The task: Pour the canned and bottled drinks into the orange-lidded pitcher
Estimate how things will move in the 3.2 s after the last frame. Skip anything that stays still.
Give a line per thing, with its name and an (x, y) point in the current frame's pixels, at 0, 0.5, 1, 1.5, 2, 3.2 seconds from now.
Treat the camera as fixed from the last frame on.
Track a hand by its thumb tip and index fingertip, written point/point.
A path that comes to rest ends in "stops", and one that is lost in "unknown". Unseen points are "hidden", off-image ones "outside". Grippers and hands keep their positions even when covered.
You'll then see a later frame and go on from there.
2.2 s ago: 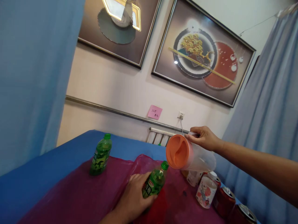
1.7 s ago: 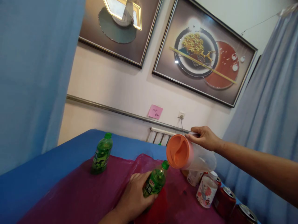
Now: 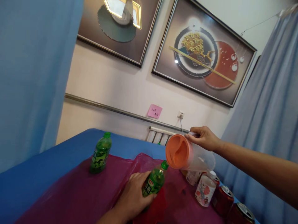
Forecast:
clear pitcher with orange lid: (190, 154) (189, 157) (179, 164) (177, 162) stops
green plastic tea bottle: (154, 183) (153, 182) (151, 178) (152, 177) (155, 179) (222, 196)
left hand: (152, 196)/(154, 173) (153, 193)/(154, 172) (153, 185)/(150, 168) (154, 183)/(150, 168) (155, 188)/(151, 169) (157, 183)/(156, 173)
right hand: (185, 137)/(198, 139) (188, 138)/(201, 144) (193, 148)/(195, 159) (194, 158)/(190, 167) (169, 203)/(174, 180) (216, 191)/(226, 193)

